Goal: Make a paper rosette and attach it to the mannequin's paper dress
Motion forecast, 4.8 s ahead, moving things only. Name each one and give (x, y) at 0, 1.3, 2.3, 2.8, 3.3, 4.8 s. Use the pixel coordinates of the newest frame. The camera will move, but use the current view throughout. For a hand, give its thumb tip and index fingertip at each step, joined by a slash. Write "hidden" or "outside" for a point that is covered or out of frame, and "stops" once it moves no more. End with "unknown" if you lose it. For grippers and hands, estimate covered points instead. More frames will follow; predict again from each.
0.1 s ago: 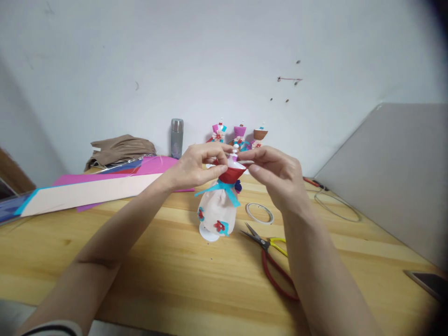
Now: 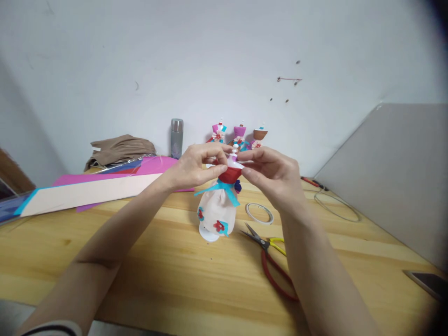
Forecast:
mini mannequin in red and cream paper dress: (223, 193) (220, 194) (221, 193) (223, 193) (222, 194) (234, 202)
left hand: (225, 168)/(224, 171) (226, 171)/(225, 164) (229, 170)/(224, 164) (231, 171)/(226, 165) (233, 176)/(225, 163) (245, 166)/(244, 179)
right hand: (241, 167)/(240, 162) (234, 165)/(239, 167) (233, 169)/(238, 174) (235, 167)/(240, 161) (246, 156)/(250, 144) (247, 157)/(252, 147)

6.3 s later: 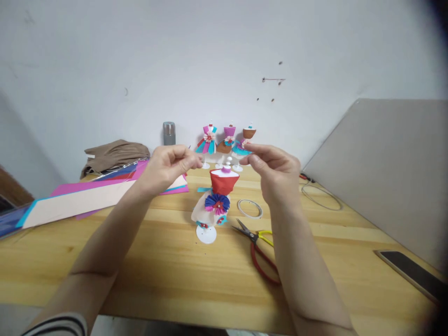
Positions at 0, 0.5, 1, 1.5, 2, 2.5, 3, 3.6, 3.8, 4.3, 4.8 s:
mini mannequin in red and cream paper dress: (217, 202) (214, 202) (207, 179) (205, 164) (205, 172) (202, 184) (201, 186) (195, 182) (199, 183) (202, 188) (201, 191)
left hand: (200, 156)/(199, 169) (209, 171)/(212, 167) (182, 154)/(185, 154) (170, 150)/(175, 151) (193, 160)/(196, 149) (208, 181)/(212, 150) (209, 179)/(211, 153) (208, 179)/(211, 150) (211, 182)/(215, 155) (216, 193)/(222, 167) (214, 195)/(222, 170)
right hand: (250, 154)/(246, 148) (229, 161)/(227, 155) (214, 139)/(219, 142) (208, 132)/(213, 136) (209, 136)/(213, 137) (209, 149)/(209, 151) (213, 149)/(211, 149) (226, 181)/(222, 180) (217, 176)/(213, 176) (218, 183)/(213, 183) (218, 184)/(213, 187)

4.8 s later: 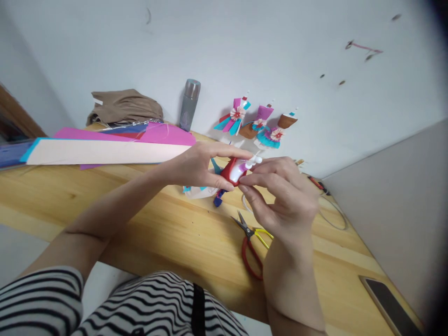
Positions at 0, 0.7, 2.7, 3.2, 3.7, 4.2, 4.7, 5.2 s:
mini mannequin in red and cream paper dress: (217, 181) (218, 181) (205, 178) (210, 173) (209, 173) (211, 180) (211, 182) (211, 185)
scissors with red and yellow handles: (251, 238) (251, 238) (366, 161) (327, 147) (368, 164) (327, 187) (315, 188) (308, 192)
left hand: (232, 191)/(253, 164) (230, 191)/(253, 164) (213, 179)/(236, 147) (220, 163)/(233, 131) (223, 175)/(238, 147) (228, 187)/(246, 157) (225, 189)/(249, 158) (222, 193)/(253, 166)
right hand: (243, 182)/(238, 187) (261, 184)/(260, 184) (357, 166)/(319, 170) (312, 150)/(293, 153) (299, 165)/(314, 170) (267, 178)/(284, 189) (257, 181)/(274, 189) (255, 187)/(270, 197)

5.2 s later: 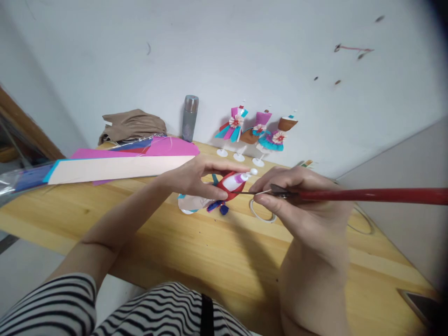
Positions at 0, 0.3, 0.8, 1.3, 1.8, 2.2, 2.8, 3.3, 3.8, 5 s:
mini mannequin in red and cream paper dress: (212, 193) (212, 193) (212, 194) (214, 201) stops
scissors with red and yellow handles: (298, 195) (304, 197) (301, 200) (307, 199) (307, 199) (300, 201) (294, 198) (298, 199) (295, 197) (295, 192)
left hand: (223, 200)/(251, 173) (225, 201)/(251, 176) (226, 200)/(251, 175) (224, 199)/(247, 175) (225, 198)/(248, 177) (227, 200)/(248, 178) (226, 200)/(249, 180) (226, 198)/(250, 179) (227, 201)/(251, 180) (223, 189)/(247, 164)
right hand: (253, 193)/(268, 202) (258, 191)/(275, 200) (254, 194)/(270, 203) (258, 193)/(278, 200) (256, 190)/(275, 196) (251, 190)/(271, 197) (250, 192)/(268, 198) (253, 190)/(270, 199) (251, 190)/(268, 196) (253, 185)/(270, 191)

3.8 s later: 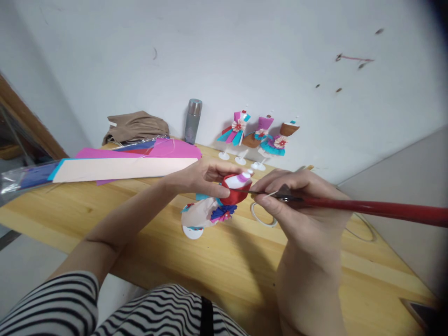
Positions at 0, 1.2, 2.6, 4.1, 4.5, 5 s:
mini mannequin in red and cream paper dress: (216, 203) (216, 202) (199, 176) (207, 178) (206, 179) (217, 171)
scissors with red and yellow handles: (298, 199) (297, 195) (253, 236) (247, 250) stops
left hand: (230, 203)/(254, 183) (227, 191)/(250, 168) (192, 149)/(217, 138) (212, 158)/(222, 152) (209, 147)/(220, 152) (204, 147)/(206, 156)
right hand: (254, 193)/(270, 199) (256, 188)/(272, 195) (244, 245)/(249, 251) (233, 157)/(237, 147) (219, 136)/(224, 144) (228, 133)/(225, 137)

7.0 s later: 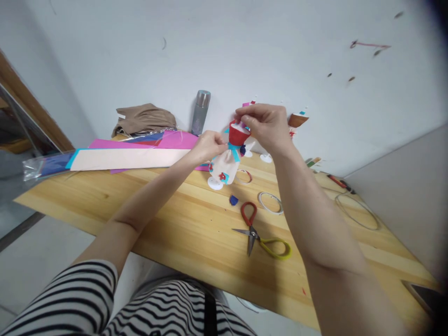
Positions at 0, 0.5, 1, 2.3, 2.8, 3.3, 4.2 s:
mini mannequin in red and cream paper dress: (230, 156) (230, 154) (230, 155) (230, 155) (230, 157) (233, 153) (238, 147)
left hand: (227, 148)/(223, 149) (226, 149)/(223, 149) (222, 142)/(219, 152) (216, 157)/(217, 155) (225, 149)/(224, 147) (221, 143)/(222, 140) (210, 115)/(209, 118)
right hand: (242, 118)/(235, 116) (241, 120)/(235, 114) (241, 122)/(234, 114) (228, 149)/(250, 115) (225, 145)/(240, 117) unknown

